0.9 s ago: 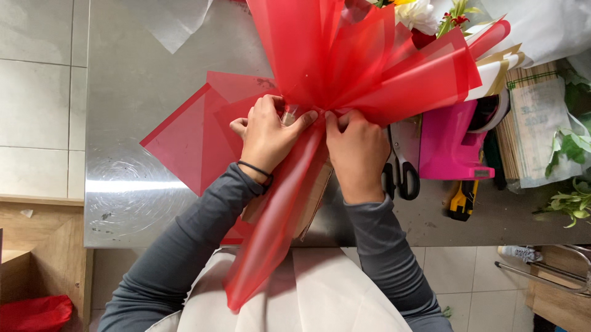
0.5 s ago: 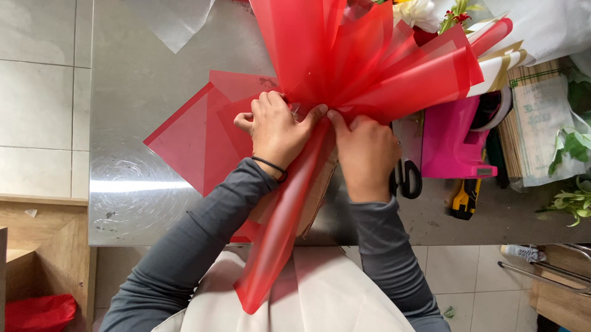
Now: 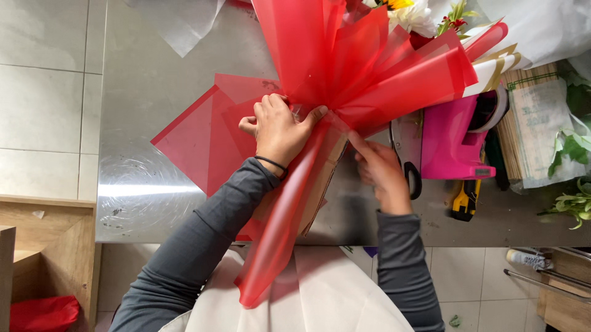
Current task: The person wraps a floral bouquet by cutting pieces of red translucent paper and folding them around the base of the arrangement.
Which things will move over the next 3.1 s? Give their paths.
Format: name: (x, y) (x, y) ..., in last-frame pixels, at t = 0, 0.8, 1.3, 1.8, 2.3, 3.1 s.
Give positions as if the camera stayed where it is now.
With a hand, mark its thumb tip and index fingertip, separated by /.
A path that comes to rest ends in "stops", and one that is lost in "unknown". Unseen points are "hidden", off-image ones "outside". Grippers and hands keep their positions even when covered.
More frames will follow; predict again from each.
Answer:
strip of clear tape: hidden (494, 174) (369, 146) (315, 123) (312, 112) (315, 109)
left hand: (328, 113)/(287, 106) (326, 110)/(282, 101) (325, 113)/(283, 105) (316, 128)/(308, 108) (307, 111)/(300, 114) (302, 105)/(297, 106)
right hand: (351, 132)/(356, 160) (506, 178)/(495, 182) (381, 147)/(378, 143) (324, 121)/(320, 118) (319, 116)/(334, 103) (321, 132)/(320, 115)

